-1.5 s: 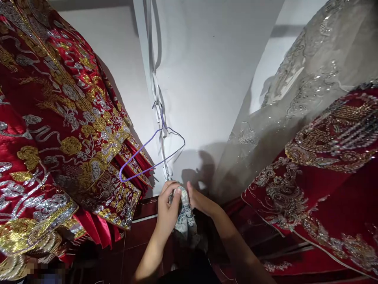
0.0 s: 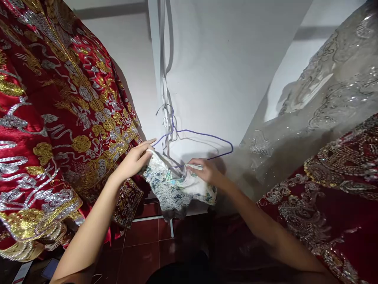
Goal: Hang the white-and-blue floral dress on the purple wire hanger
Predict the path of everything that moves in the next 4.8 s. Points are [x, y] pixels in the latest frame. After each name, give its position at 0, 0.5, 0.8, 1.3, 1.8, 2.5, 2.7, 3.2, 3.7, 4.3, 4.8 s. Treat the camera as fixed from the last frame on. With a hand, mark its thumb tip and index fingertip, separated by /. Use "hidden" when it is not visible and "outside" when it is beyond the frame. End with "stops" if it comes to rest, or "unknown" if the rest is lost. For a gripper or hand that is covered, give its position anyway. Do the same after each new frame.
white-and-blue floral dress: [176, 188] [187, 184] [181, 188] [184, 177] [159, 242] [170, 185] [176, 185] [177, 173] [179, 185] [170, 189] [175, 177]
purple wire hanger: [186, 142] [186, 142] [169, 135] [186, 123] [162, 166] [150, 125] [149, 126] [159, 119] [162, 141] stops
left hand: [154, 154]/[155, 157] [149, 145]/[152, 143] [150, 144]/[150, 147] [143, 138]/[143, 136] [170, 181]/[173, 178] [135, 164]/[140, 156] [166, 181]/[167, 167] [171, 175]/[174, 175] [176, 201]/[172, 198] [172, 168]/[162, 168] [164, 150]/[161, 146]
right hand: [189, 168]/[188, 170] [224, 153]/[225, 153] unknown

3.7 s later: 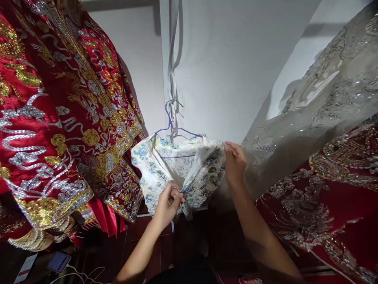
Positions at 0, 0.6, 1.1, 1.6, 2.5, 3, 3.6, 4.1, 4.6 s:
white-and-blue floral dress: [186, 180] [178, 183] [182, 172] [184, 186] [176, 181] [179, 178] [182, 219] [172, 212] [188, 202]
left hand: [183, 195]/[179, 192] [181, 162]/[171, 163] [174, 144]/[170, 141] [180, 151]/[185, 146] [174, 146]/[174, 149] unknown
right hand: [230, 148]/[229, 146] [184, 191]/[187, 199] [182, 189]/[191, 196] [186, 166]/[184, 174] [174, 150]/[173, 155] [185, 184]/[186, 192] [185, 199]/[172, 204] [179, 175]/[174, 157] [205, 156]/[214, 165]

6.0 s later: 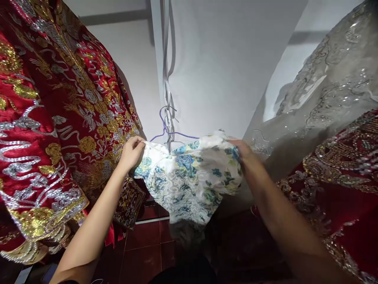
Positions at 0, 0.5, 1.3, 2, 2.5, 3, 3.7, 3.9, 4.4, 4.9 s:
white-and-blue floral dress: [189, 181] [178, 190] [179, 222] [188, 198] [177, 191] [160, 183] [170, 184] [169, 185] [174, 176] [175, 187]
purple wire hanger: [170, 135] [170, 135] [176, 171] [204, 130] [173, 142] stops
left hand: [143, 143]/[145, 144] [135, 148]/[135, 156] [199, 169]/[202, 174] [145, 154]/[158, 156] [151, 191]/[149, 185] [152, 194]/[155, 189] [157, 193]/[158, 191] [148, 196]/[140, 195] [180, 202]/[179, 208] [175, 152]/[178, 148]

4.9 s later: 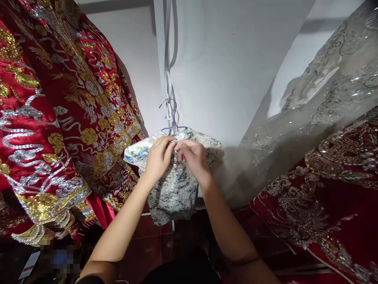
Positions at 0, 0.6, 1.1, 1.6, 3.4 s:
white-and-blue floral dress: [174, 180] [175, 171] [184, 206] [177, 193] [183, 178]
left hand: [176, 146]/[179, 142] [145, 168]/[147, 174] [184, 171]/[186, 173] [158, 197]/[158, 199] [151, 140]/[150, 136]
right hand: [180, 143]/[176, 151] [178, 177]/[176, 186] [179, 191]/[178, 191] [185, 155]/[181, 152] [218, 137]/[210, 146]

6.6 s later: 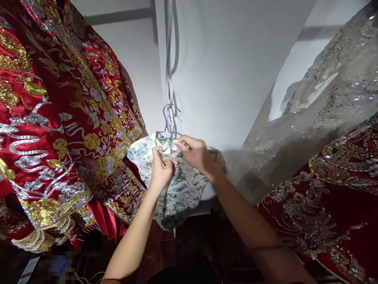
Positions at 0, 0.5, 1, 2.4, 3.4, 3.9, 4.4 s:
white-and-blue floral dress: [179, 180] [190, 182] [166, 180] [184, 206] [172, 181] [180, 175] [182, 185]
left hand: [174, 161]/[167, 154] [168, 146]/[158, 141] [138, 152]/[133, 159] unknown
right hand: [179, 143]/[177, 148] [233, 167]/[232, 169] [195, 172]/[198, 175] [188, 170]/[182, 167] [195, 167]/[188, 157] unknown

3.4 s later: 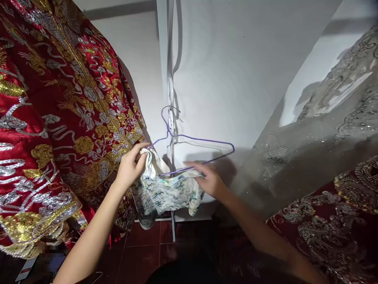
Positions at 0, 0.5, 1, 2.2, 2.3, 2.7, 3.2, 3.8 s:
white-and-blue floral dress: [170, 192] [179, 185] [181, 196] [146, 223] [162, 203] [169, 192] [171, 200] [160, 194]
purple wire hanger: [183, 150] [183, 150] [183, 150] [166, 170] [184, 150] [173, 135] [172, 148] [171, 148]
left hand: [145, 156]/[148, 145] [140, 156]/[142, 154] [130, 171]/[129, 172] [169, 181]/[173, 160] unknown

